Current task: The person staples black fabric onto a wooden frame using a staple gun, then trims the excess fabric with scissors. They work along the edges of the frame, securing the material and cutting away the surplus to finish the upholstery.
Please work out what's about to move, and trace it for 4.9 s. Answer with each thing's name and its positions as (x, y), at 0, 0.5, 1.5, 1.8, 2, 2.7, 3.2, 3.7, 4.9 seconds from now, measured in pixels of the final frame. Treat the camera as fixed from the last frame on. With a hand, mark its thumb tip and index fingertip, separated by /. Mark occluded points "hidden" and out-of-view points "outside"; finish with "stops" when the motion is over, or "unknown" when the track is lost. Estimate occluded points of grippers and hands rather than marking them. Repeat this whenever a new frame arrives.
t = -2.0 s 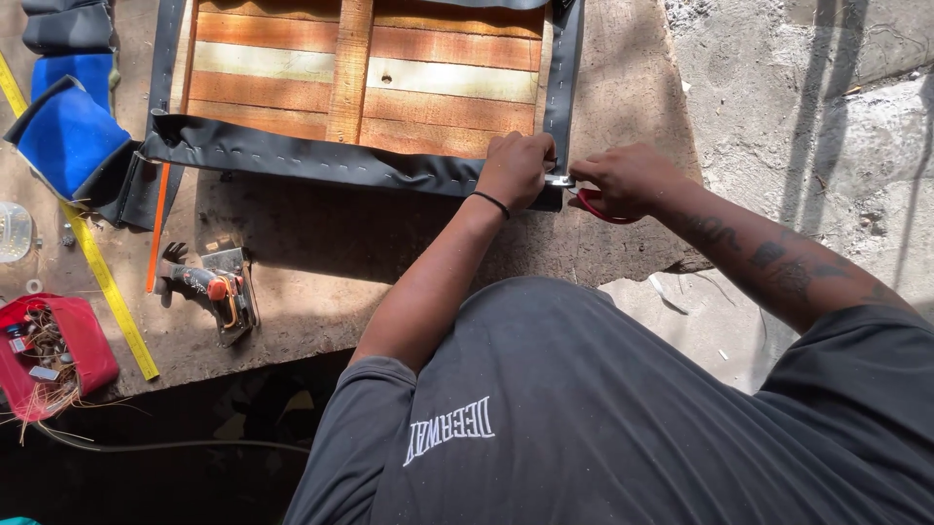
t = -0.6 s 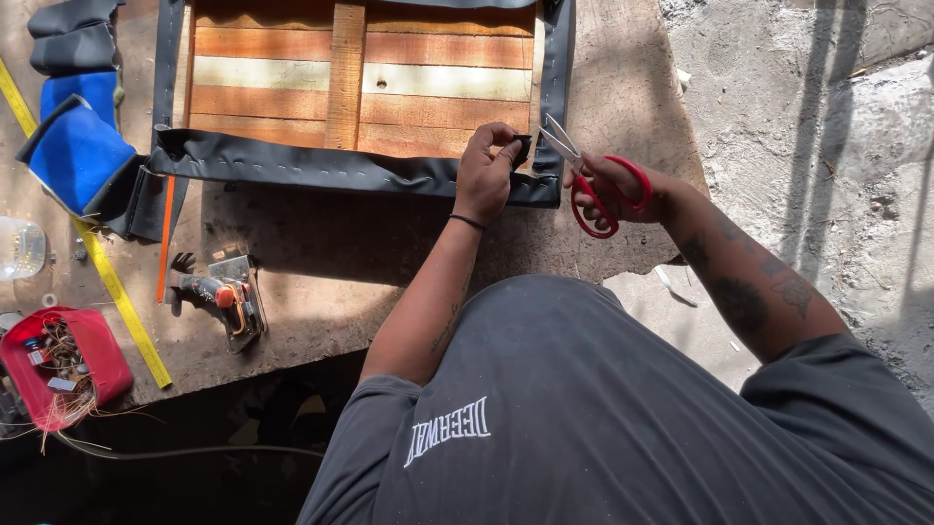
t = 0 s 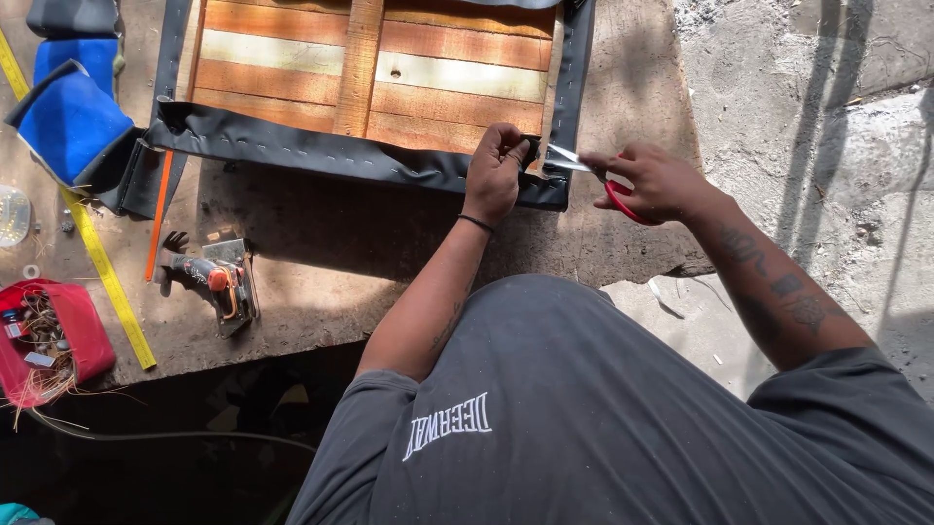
wooden seat frame upholstered in black vinyl: (368, 79) (368, 79) (368, 79) (368, 79) (368, 79) (368, 79) (383, 85) (501, 132) (532, 128)
red-handled scissors: (601, 176) (570, 198) (484, 183) (403, 176) (367, 172) (636, 128) (614, 117) (736, 153) (554, 231)
black vinyl strip with pale backing: (350, 144) (349, 142) (357, 143) (354, 155) (342, 161) (307, 179) (339, 200) (449, 232) (449, 203)
long black vinyl strip with pale backing: hidden hidden hidden hidden hidden outside outside (497, 37) (533, 39)
left hand: (525, 140)/(521, 141) (552, 151)/(548, 148) (558, 147)/(557, 143) (570, 158)/(569, 153) (580, 170)/(580, 165) (153, 168)/(150, 171) (195, 79)/(194, 120) (326, 155)/(309, 172) (523, 210)/(522, 190)
right hand: (594, 202)/(593, 166) (555, 218)/(546, 176) (493, 194)/(512, 174) (397, 199)/(418, 174) (355, 197)/(366, 160) (616, 111)/(632, 108) (601, 101)/(597, 112) (716, 136)/(720, 135) (556, 249)/(542, 217)

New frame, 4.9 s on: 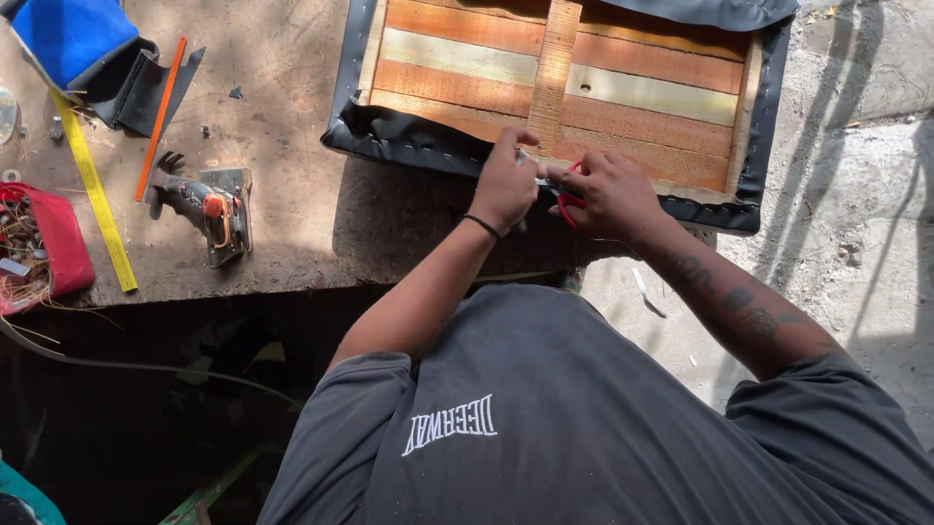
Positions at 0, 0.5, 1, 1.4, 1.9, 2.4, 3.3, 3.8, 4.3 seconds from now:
wooden seat frame upholstered in black vinyl: (558, 88) (558, 88) (558, 88) (558, 88) (569, 74) (599, 86) (638, 41) stops
red-handled scissors: (562, 190) (489, 170) (405, 147) (666, 183) (736, 161) (725, 265) (603, 319) (601, 278) (608, 280)
black vinyl strip with pale backing: (460, 149) (439, 141) (454, 132) (296, 119) (396, 199) (636, 260) (640, 193) (659, 190) (664, 186)
long black vinyl strip with pale backing: (642, 12) (642, 12) (642, 12) (642, 12) outside (536, 45) outside stops
left hand: (533, 164)/(535, 144) (553, 172)/(563, 162) (575, 163)/(585, 151) (317, 99)/(288, 89) (393, 179)/(370, 218) (620, 289)/(608, 290) (608, 242)/(611, 231) (637, 237)/(625, 232) (644, 232)/(650, 232)
right hand: (561, 208)/(551, 174) (507, 176)/(520, 170) (399, 156)/(424, 141) (643, 175)/(654, 163) (768, 137)/(776, 126) (724, 255)/(720, 242) (618, 315)/(593, 294) (621, 277)/(595, 254) (632, 265)/(593, 264)

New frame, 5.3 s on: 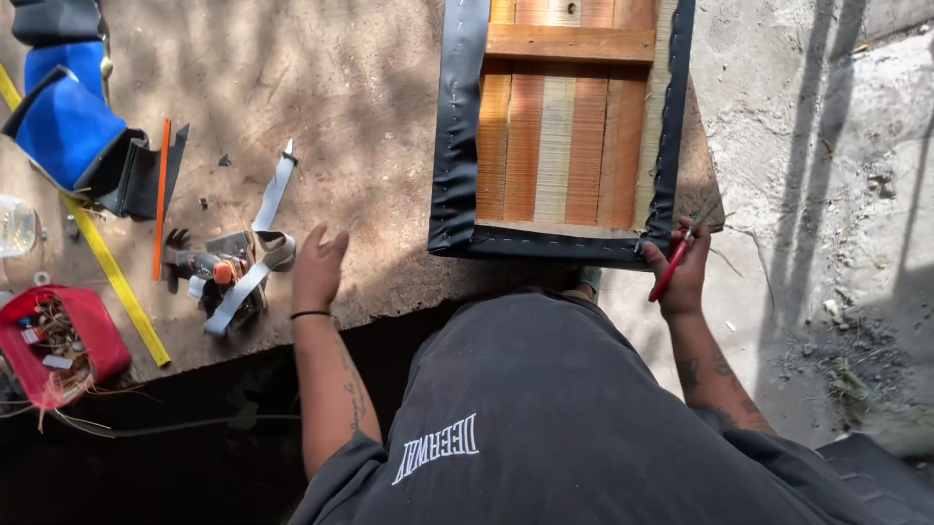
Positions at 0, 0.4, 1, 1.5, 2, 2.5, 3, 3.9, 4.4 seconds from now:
wooden seat frame upholstered in black vinyl: (562, 88) (570, 74) (587, 82) (579, 52) stops
red-handled scissors: (682, 251) (757, 217) (755, 268) (668, 311) (676, 299) (674, 296) (652, 289) (665, 276) (618, 271)
long black vinyl strip with pale backing: (470, 95) (482, 97) (507, 84) (511, 97) (511, 100) (511, 98) (514, 99) (525, 77) (527, 80)
left hand: (348, 231)/(326, 225) (479, 243)/(473, 240) (568, 215)/(570, 211) (619, 247)/(624, 239) (614, 253)/(633, 241) (623, 247)/(624, 239) (624, 249)/(624, 237) (661, 209)/(652, 200) (654, 247)/(657, 230)
right hand: (646, 245)/(681, 220) (736, 216)/(773, 196) (735, 266)/(766, 234) (650, 325)/(667, 289) (651, 314)/(668, 277) (653, 316)/(671, 278) (640, 307)/(646, 265) (645, 297)/(657, 252) (610, 261)/(629, 262)

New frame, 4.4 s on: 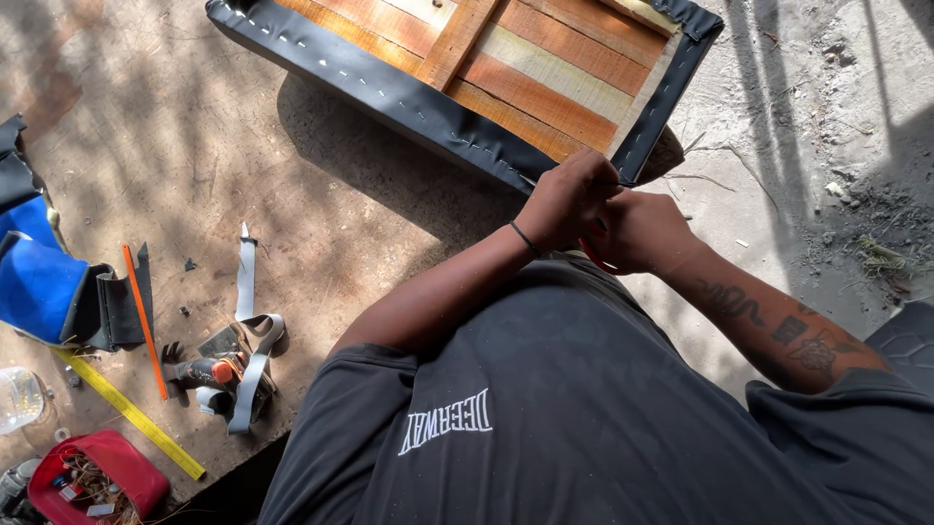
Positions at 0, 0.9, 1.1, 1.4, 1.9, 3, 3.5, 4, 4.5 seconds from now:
red-handled scissors: (591, 238) (507, 156) (504, 160) (486, 160) (491, 142) (555, 124) (434, 148) (323, 170) (505, 188)
long black vinyl strip with pale backing: (423, 93) (500, 123) (497, 128) (476, 131) (492, 122) (426, 101) (425, 121) (409, 132) (291, 131)
left hand: (615, 203)/(610, 186) (569, 120)/(546, 121) (596, 114)/(574, 110) (626, 145)/(616, 133) (587, 163)/(596, 142) (513, 84)/(517, 80) (514, 94)/(516, 101) (533, 96)/(542, 104) (315, 175)/(273, 152)
right hand: (579, 232)/(599, 226) (508, 171)/(528, 150) (490, 182)/(524, 157) (476, 177)/(485, 148) (491, 176)/(483, 127) (557, 149)/(533, 111) (509, 150)/(515, 126) (323, 184)/(314, 158) (496, 207)/(500, 177)

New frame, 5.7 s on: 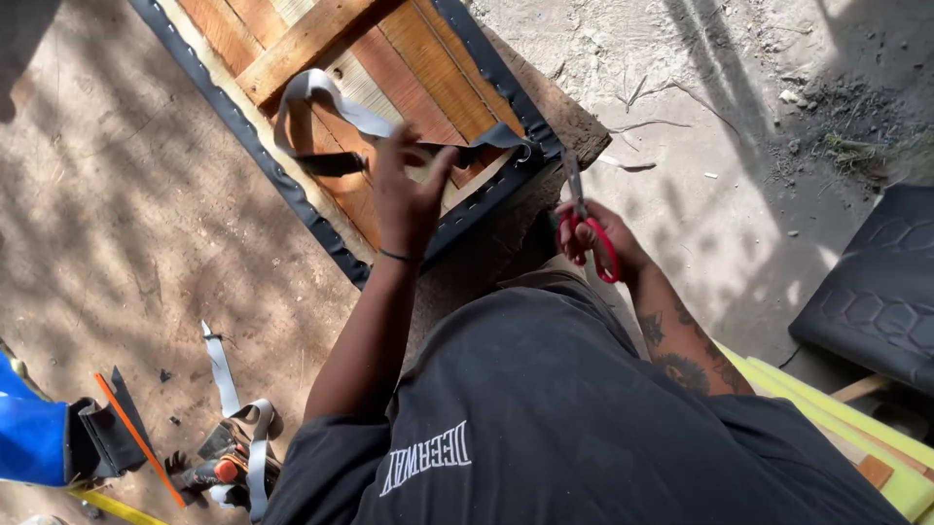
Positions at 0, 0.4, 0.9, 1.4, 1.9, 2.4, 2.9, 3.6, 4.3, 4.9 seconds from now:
red-handled scissors: (582, 216) (564, 230) (553, 218) (554, 211) (554, 199) (634, 157) (591, 123) (575, 145) (527, 172) (611, 15)
long black vinyl strip with pale backing: (347, 111) (382, 110) (382, 104) (379, 104) (385, 96) (371, 89) (420, 116) (422, 119) (477, 86) (345, 505)
left hand: (454, 147)/(411, 124) (531, 162)/(520, 160) (527, 157)/(518, 157) (526, 166)/(518, 164) (515, 157)/(507, 156) (514, 169)/(479, 148) (532, 146)/(531, 149) (541, 137)/(538, 142) (655, 92)/(644, 84) outside
right hand: (574, 225)/(558, 207) (567, 226)/(539, 252) (561, 188)/(523, 201) (558, 196)/(532, 208) (559, 193)/(526, 202) (631, 193)/(604, 143) (599, 145)/(562, 127) (580, 145)/(550, 137) (541, 175)/(507, 162) (604, 47)/(569, 7)

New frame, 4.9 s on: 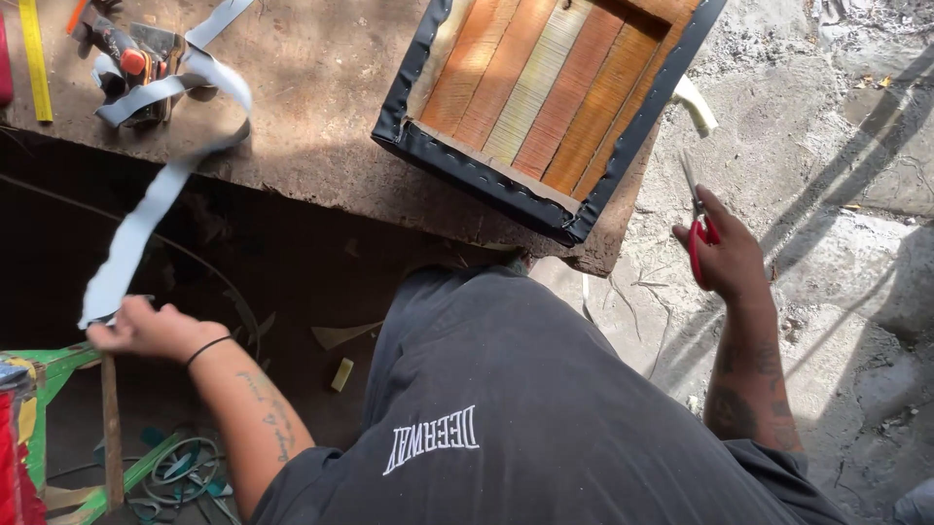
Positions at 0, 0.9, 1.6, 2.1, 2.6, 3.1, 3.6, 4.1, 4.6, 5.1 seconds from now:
wooden seat frame upholstered in black vinyl: (543, 80) (543, 80) (543, 80) (580, 19) outside (506, 6) (520, 0) (504, 112) (498, 135) (489, 83)
red-handled scissors: (699, 222) (457, 154) (247, 59) (233, 52) stops
left hand: (142, 299)/(98, 308) (228, 5)/(250, 29) (273, 54)/(253, 38) (412, 152)/(417, 147) outside/(393, 11) (416, 61)/(415, 75) outside (280, 31)/(280, 62) (278, 65)/(292, 104) (346, 76)/(309, 36)
right hand: (672, 229)/(694, 186) (447, 184)/(467, 133) (567, 186)/(590, 183) (601, 187)/(639, 197) (482, 177)/(480, 168) (494, 251)/(545, 226) (566, 214)/(587, 219) (660, 271)/(632, 288) (706, 207)/(688, 237) (708, 105)/(718, 119)

